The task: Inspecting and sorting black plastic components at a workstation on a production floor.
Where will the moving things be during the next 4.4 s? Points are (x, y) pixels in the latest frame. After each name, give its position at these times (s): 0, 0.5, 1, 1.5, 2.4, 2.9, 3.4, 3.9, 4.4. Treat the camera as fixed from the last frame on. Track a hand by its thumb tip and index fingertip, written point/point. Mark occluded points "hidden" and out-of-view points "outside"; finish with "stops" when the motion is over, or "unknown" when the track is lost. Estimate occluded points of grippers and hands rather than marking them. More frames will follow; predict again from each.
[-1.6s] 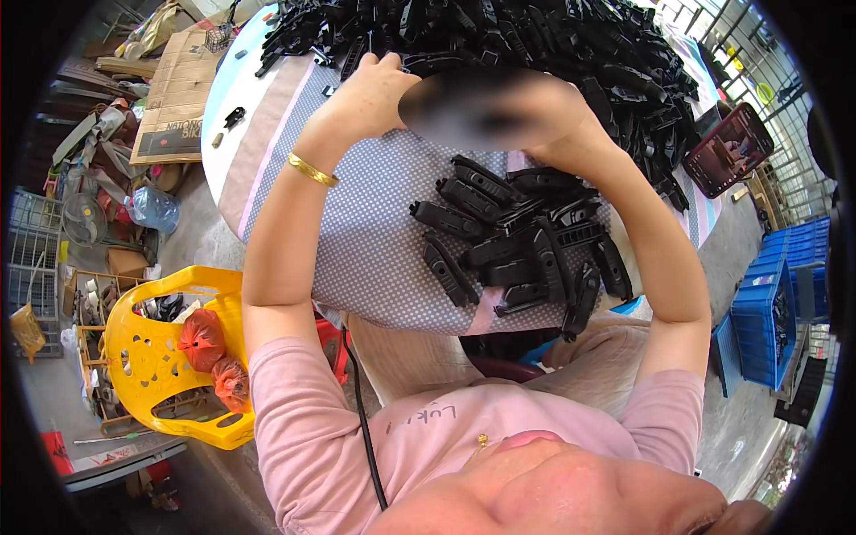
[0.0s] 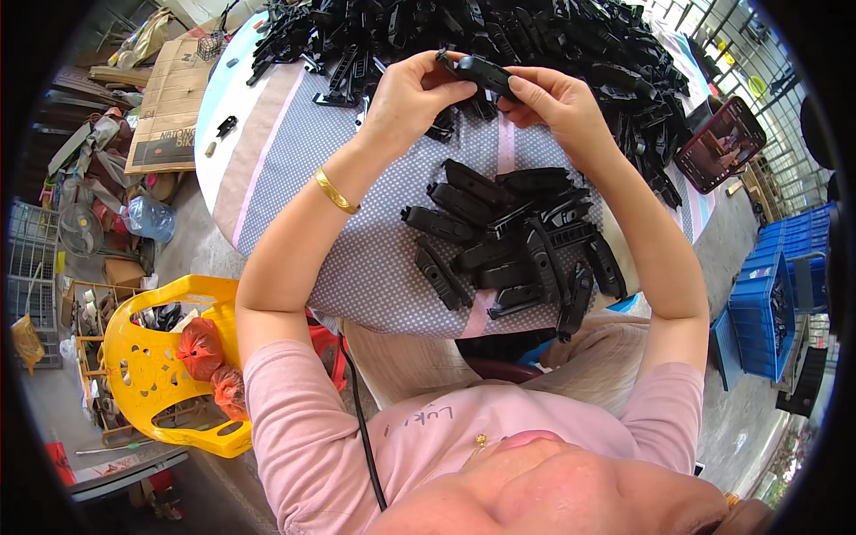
black plastic component: (487, 76) (500, 92) (504, 93) (484, 159) stops
black plastic component: hidden hidden hidden (517, 103) (494, 93) (489, 90) (494, 89) (498, 112) (485, 136)
left hand: (468, 87)/(468, 59) (484, 95)/(484, 64) (489, 106)/(488, 76) (431, 131)/(435, 113) (484, 90)/(482, 78) (485, 98)/(483, 68) (484, 97)/(485, 66) (454, 119)/(468, 84) (452, 109)/(452, 90)
right hand: (511, 83)/(499, 73) (491, 100)/(504, 58) (503, 116)/(511, 88) (518, 112)/(516, 85) (501, 106)/(490, 73) (508, 88)/(495, 78) (497, 121)/(497, 72) (512, 140)/(515, 115) (534, 111)/(524, 80)

